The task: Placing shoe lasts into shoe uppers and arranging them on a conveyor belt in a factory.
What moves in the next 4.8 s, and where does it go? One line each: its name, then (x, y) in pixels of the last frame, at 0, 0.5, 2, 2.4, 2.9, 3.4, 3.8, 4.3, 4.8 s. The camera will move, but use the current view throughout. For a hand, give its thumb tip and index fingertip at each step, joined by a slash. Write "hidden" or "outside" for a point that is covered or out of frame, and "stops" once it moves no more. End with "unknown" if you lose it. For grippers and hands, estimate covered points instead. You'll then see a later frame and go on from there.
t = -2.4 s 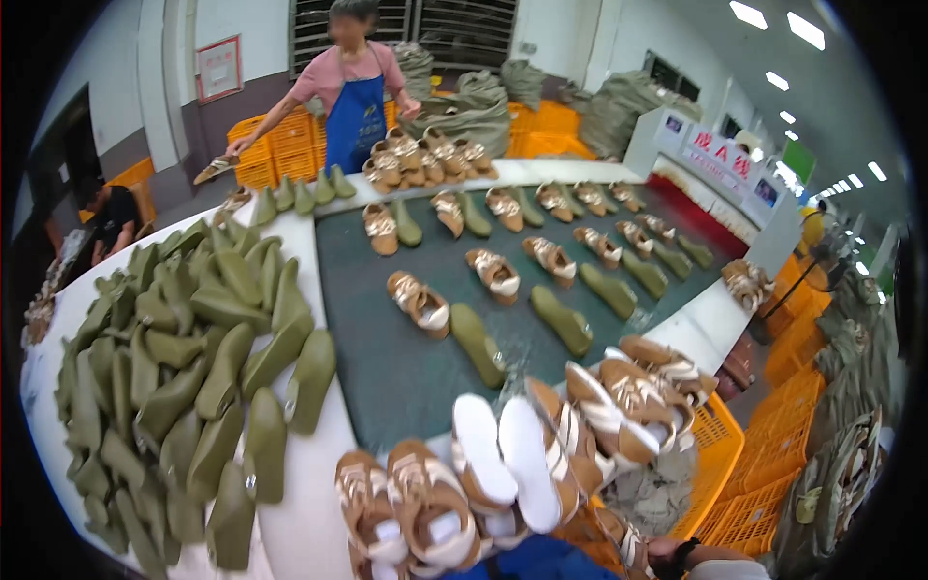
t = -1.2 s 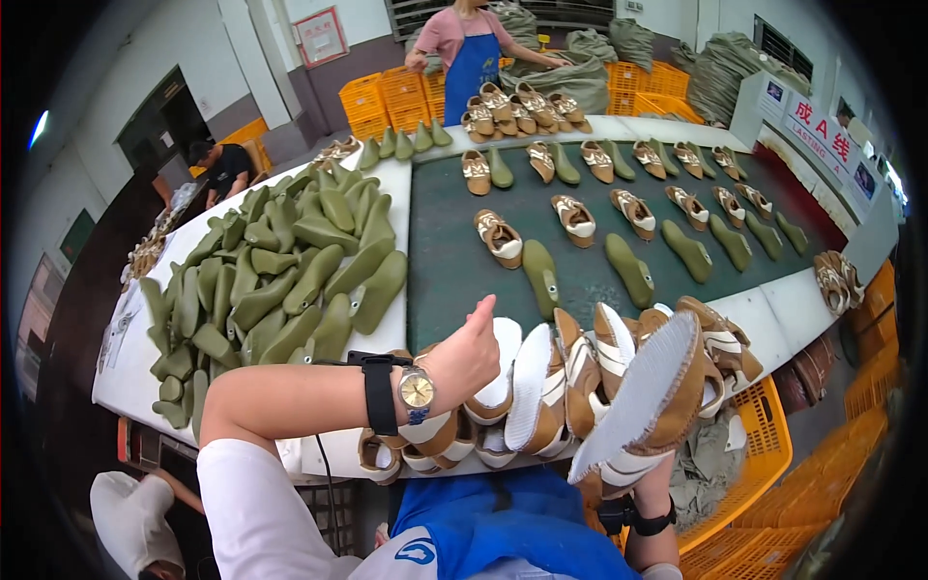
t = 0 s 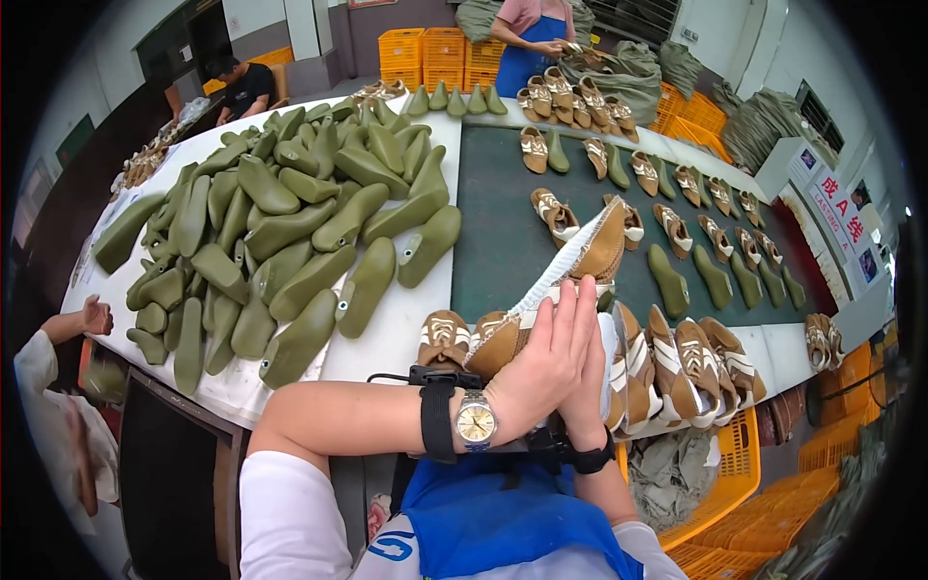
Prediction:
brown and white shoe upper: (580, 268) (617, 270) (587, 371) (587, 371) (598, 354) (508, 287) (544, 292) (588, 300) (414, 269)
green shoe last: (429, 246) (429, 246) (484, 262) (504, 259) (530, 259) stops
left hand: (565, 352)/(582, 303) (580, 345)/(604, 304) (479, 273)/(481, 249) (503, 278)/(496, 250) (502, 386)/(522, 348) (546, 402)/(532, 325) (579, 413)/(570, 317) (525, 453)/(523, 352) (407, 377)/(393, 356)
right hand: (557, 329)/(575, 295) (585, 336)/(602, 302) (680, 446)/(677, 437) (682, 428)/(685, 416) (591, 421)/(605, 399) (509, 466)/(515, 442) (577, 416)/(595, 384) (565, 373)/(578, 337) (618, 454)/(607, 433)

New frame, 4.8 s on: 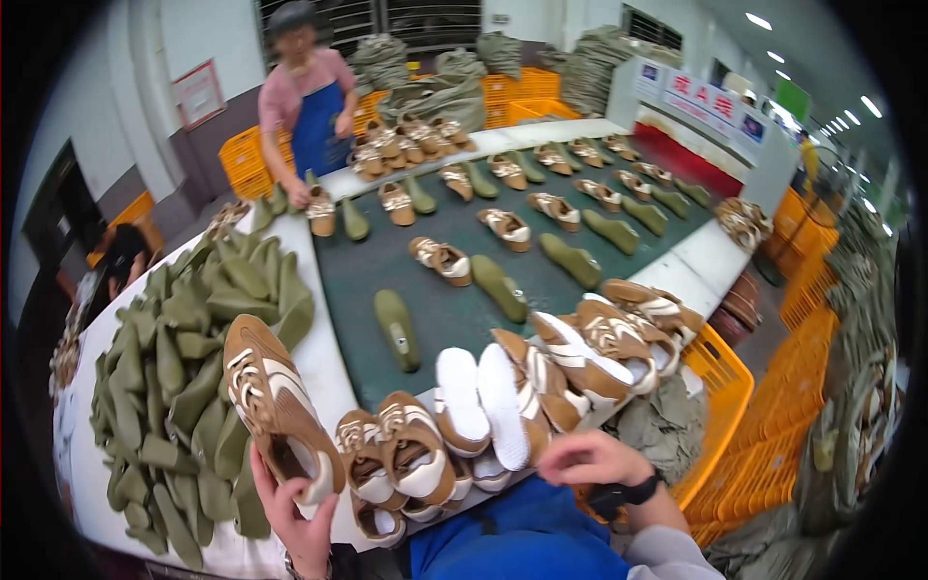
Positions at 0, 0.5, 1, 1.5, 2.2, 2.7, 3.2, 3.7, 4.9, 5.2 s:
brown and white shoe upper: (281, 410) (349, 364) (372, 289) stops
brown and white shoe upper: (416, 449) (416, 449) (416, 449) (416, 449) (383, 438) (394, 462) (386, 459) (392, 461) (454, 444) (463, 455)
green shoe last: (280, 409) (280, 409) (280, 409) (280, 409) (280, 409) (280, 409) (280, 409) (280, 409) (282, 415) (316, 398)
left hand: (329, 497)/(306, 487) (348, 379)/(348, 368) (350, 352)/(346, 333) (379, 495)/(364, 471) (387, 514)/(364, 492) (387, 494)/(376, 477) (407, 491)/(391, 479) (408, 512)/(405, 503) (281, 447)/(251, 420) (317, 430)/(305, 393)
right hand: (558, 480)/(538, 466) (560, 521)/(578, 524) (563, 517)/(577, 524) (546, 527)/(548, 522) (429, 519)/(421, 503) (411, 477)/(395, 452) (411, 484)/(408, 475) (426, 500)/(421, 484) (490, 449)/(495, 435) (500, 464)/(504, 447)

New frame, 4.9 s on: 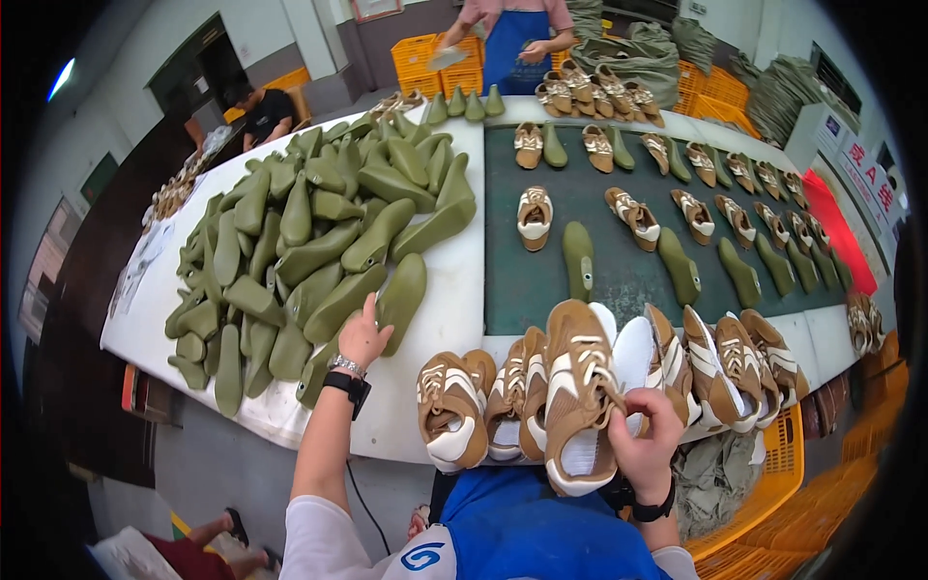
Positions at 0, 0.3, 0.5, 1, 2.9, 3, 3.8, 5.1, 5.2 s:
brown and white shoe upper: (580, 394) (584, 408) (587, 410) (617, 408) (380, 364) (380, 366) (364, 339) (370, 368) (369, 370)
green shoe last: (402, 302) (446, 297) (469, 284) (503, 278) (541, 273) stops
left hand: (388, 331)/(370, 295) (433, 327)/(436, 289) (462, 311)/(464, 275) (508, 291)/(497, 266) (392, 405)/(375, 380) (392, 413)/(375, 387) (406, 381)/(386, 357) (395, 421)/(365, 404) (395, 422)/(364, 404)
right hand: (614, 413)/(629, 401) (615, 432)/(632, 416) (618, 435)/(634, 420) (640, 442)/(655, 429) (648, 492)/(657, 493) (647, 492)/(655, 493) (643, 485)/(653, 490) unknown

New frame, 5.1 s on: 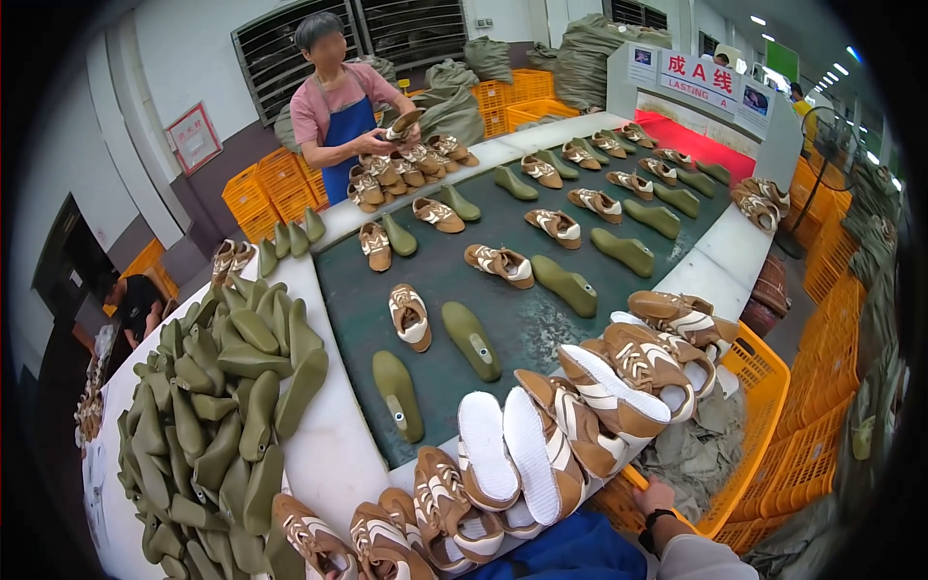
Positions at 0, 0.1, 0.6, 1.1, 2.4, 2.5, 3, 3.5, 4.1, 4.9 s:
brown and white shoe upper: (315, 538) (314, 541) (315, 539) (313, 539) hidden hidden (312, 534) (313, 535) (314, 537) (316, 515)

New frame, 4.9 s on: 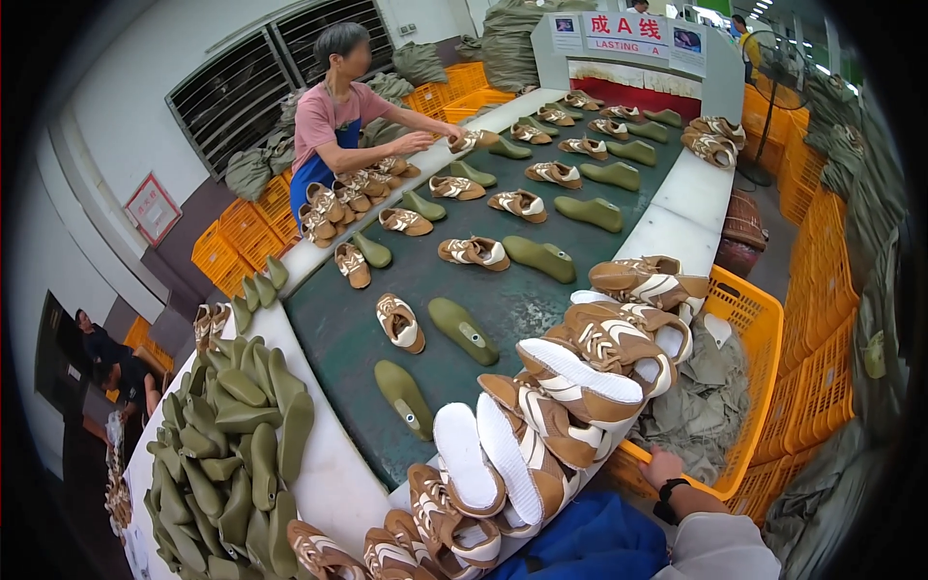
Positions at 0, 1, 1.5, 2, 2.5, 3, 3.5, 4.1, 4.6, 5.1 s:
brown and white shoe upper: (325, 554) (326, 367) (304, 400) stops
green shoe last: hidden outside outside outside (342, 508) stops
green shoe last: (279, 540) (279, 540) (279, 540) (279, 540) (276, 540) (305, 555) (318, 571) (324, 553) (316, 542) (316, 542)
green shoe last: (296, 434) (296, 434) (296, 434) (296, 434) (296, 434) (296, 434) (296, 434) (296, 434) (292, 437) (331, 430)
left hand: outside (347, 399)/(325, 385) (318, 542)/(296, 527) outside (286, 543)/(269, 543) outside (308, 562)/(299, 566) (337, 535)/(333, 534) (325, 466)/(293, 451) (318, 448)/(295, 436)
right hand: (640, 465)/(653, 457) (646, 466)/(657, 458) (642, 452)/(653, 443) (648, 441)/(657, 434) (644, 446)/(653, 435) (645, 448)/(654, 438) (643, 449)/(651, 439) stops

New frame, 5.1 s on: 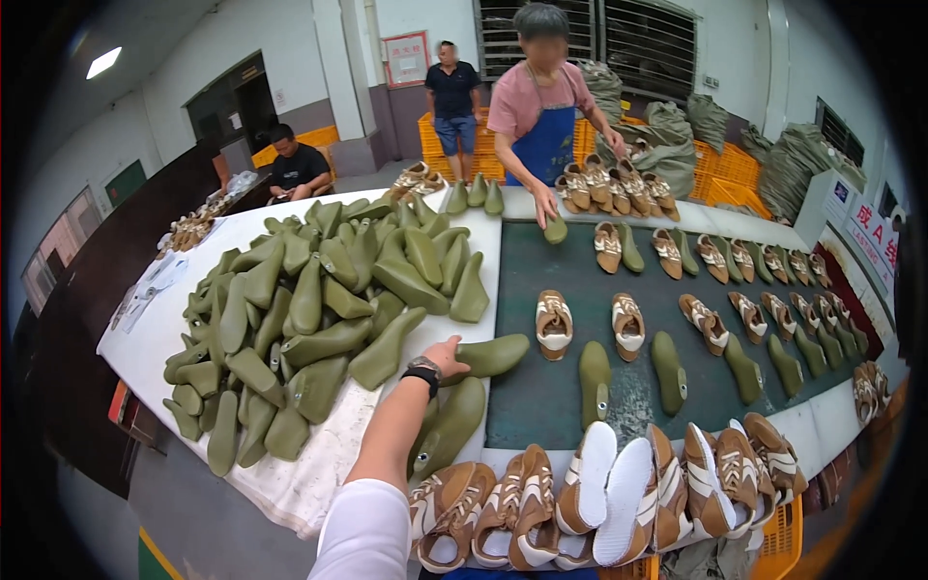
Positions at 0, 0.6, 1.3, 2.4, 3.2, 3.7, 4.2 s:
green shoe last: (408, 436) (408, 436) (408, 436) (389, 457) stops
green shoe last: (486, 357) (461, 356) (460, 354) (430, 373) stops
green shoe last: (287, 432) (287, 432) (287, 432) (287, 432) (301, 419) (334, 444) (335, 468)
green shoe last: (318, 389) (318, 389) (318, 389) (318, 389) (318, 389) (318, 389) (349, 420)
left hand: (465, 361)/(454, 335) (380, 388)/(365, 339) (448, 362)/(445, 330) (382, 487)/(383, 454) (321, 461)/(287, 433) (347, 433)/(328, 401) (355, 424)/(355, 407)
right hand: (642, 576)/outside (640, 578)/(655, 579) (642, 579)/outside (645, 572)/(664, 564) (646, 568)/(654, 578) stops

